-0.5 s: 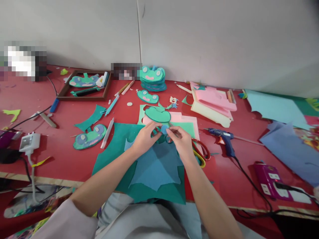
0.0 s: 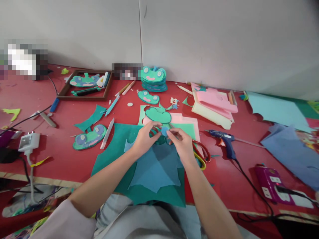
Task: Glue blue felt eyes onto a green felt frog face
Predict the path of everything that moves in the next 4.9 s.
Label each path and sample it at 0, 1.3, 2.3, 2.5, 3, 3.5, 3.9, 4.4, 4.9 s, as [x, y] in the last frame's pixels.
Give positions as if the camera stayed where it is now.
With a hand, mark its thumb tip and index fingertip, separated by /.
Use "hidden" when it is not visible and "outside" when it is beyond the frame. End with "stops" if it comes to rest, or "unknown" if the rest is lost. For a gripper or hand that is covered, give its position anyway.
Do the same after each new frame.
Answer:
left hand: [160, 133]/[162, 126] [160, 133]/[162, 131] [162, 131]/[163, 132] stops
right hand: [168, 131]/[168, 132] [168, 134]/[165, 132] [168, 132]/[167, 129] [168, 132]/[168, 131] [169, 131]/[169, 131] [169, 131]/[169, 131] [175, 128]/[171, 130] [168, 131]/[169, 131] [167, 131]/[167, 133]

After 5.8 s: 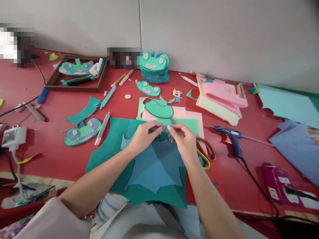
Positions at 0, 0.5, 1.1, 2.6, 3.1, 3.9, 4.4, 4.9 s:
right hand: [169, 127]/[169, 128] [169, 127]/[169, 129] [170, 127]/[168, 128] [170, 127]/[169, 128] [176, 125]/[169, 127] [167, 129]/[167, 129] [169, 128]/[166, 130] [165, 132]/[164, 133]

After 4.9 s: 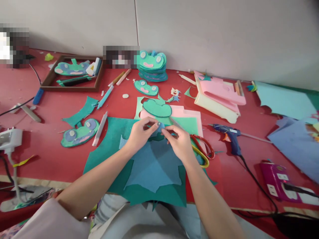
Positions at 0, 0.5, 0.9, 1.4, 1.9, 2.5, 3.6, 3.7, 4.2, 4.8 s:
right hand: [163, 131]/[162, 132] [161, 133]/[161, 134] [165, 129]/[165, 129] [169, 126]/[168, 125] [169, 126]/[168, 126] [171, 125]/[169, 126] [167, 127]/[167, 127] [167, 127]/[167, 128] [167, 127]/[166, 127] [193, 129]/[190, 125]

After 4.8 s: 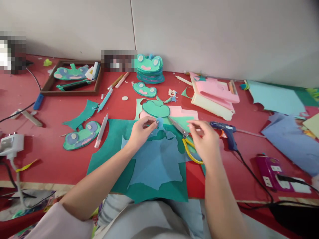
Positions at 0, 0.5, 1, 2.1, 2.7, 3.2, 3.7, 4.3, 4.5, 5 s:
small blue felt circle: [160, 122] [160, 122] [161, 114] [172, 122] [173, 124] [174, 124] [174, 125] [175, 125] [175, 125] [177, 123]
scissors with yellow and red handles: [186, 136] [188, 137] [200, 131] [177, 153] [179, 152] [179, 152] [180, 153] [180, 154] [180, 152] [191, 142]
left hand: [158, 122]/[157, 124] [158, 122]/[157, 124] [159, 115]/[159, 116] [168, 122]/[165, 123] [171, 123]/[167, 125] [171, 123]/[168, 126] [173, 124]/[169, 126] [172, 125]/[170, 127] [173, 125]/[170, 126] [175, 123]/[172, 123]
right hand: [191, 126]/[187, 124] [194, 148]/[195, 137] [201, 140]/[204, 133] [171, 157]/[164, 159] [173, 157]/[168, 161] [173, 157]/[170, 162] unknown

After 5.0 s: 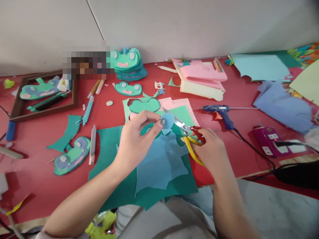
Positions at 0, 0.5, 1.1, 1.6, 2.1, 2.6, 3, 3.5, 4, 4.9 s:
small blue felt circle: [167, 120] [157, 115] [154, 115] [154, 116] [155, 116] [155, 117] [155, 116] [157, 116] [156, 116] [162, 113]
scissors with yellow and red handles: [188, 133] [192, 127] stops
blank green felt frog face: [145, 106] [145, 106] [145, 106] [145, 106] [145, 106] [145, 106] [149, 106] [146, 107] [147, 107] [154, 116]
left hand: [165, 122]/[162, 122] [155, 116]/[155, 117] [152, 116]/[152, 117] [147, 112]/[151, 116] [147, 114]/[145, 120] [144, 116]/[142, 119] [145, 101]/[145, 107] [132, 103]/[132, 102] [134, 105]/[133, 99] [140, 111]/[138, 105]
right hand: [186, 138]/[193, 136] [195, 131]/[198, 127] [156, 113]/[156, 114] [157, 112]/[157, 115] [157, 112]/[158, 115] [157, 114]/[158, 116] [157, 111]/[158, 114] [159, 112]/[160, 114] [159, 113]/[160, 115] [164, 109]/[164, 111]

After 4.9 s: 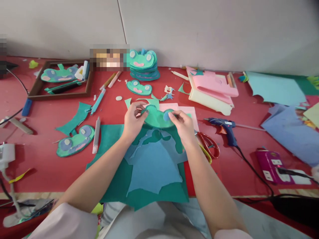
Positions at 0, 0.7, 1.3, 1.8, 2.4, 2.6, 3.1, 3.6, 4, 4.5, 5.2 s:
small blue felt circle: [167, 116] [175, 113] [181, 111] [169, 117] [166, 121] [167, 121] [168, 122] [168, 115] [155, 120] [154, 120] [156, 123]
blank green felt frog face: [159, 118] [166, 114] [171, 112] [159, 123] [158, 127] [159, 127] [159, 127] [159, 127] [155, 130] stops
left hand: [147, 111]/[146, 105] [146, 118]/[149, 119] [155, 130]/[158, 125] [145, 115]/[149, 112] [146, 122]/[149, 115] [145, 123]/[149, 116] [146, 123]/[149, 116] [152, 123]/[154, 124] [152, 121]/[154, 125] [153, 122]/[152, 124] [153, 123]/[154, 126]
right hand: [170, 113]/[170, 115] [179, 110]/[178, 112] [186, 109]/[184, 111] [172, 114]/[173, 116] [169, 118]/[169, 120] [171, 118]/[171, 120] [171, 119]/[171, 121] [172, 114]/[172, 115] [160, 124]/[157, 122] [158, 124]/[157, 118] [160, 120]/[160, 122]

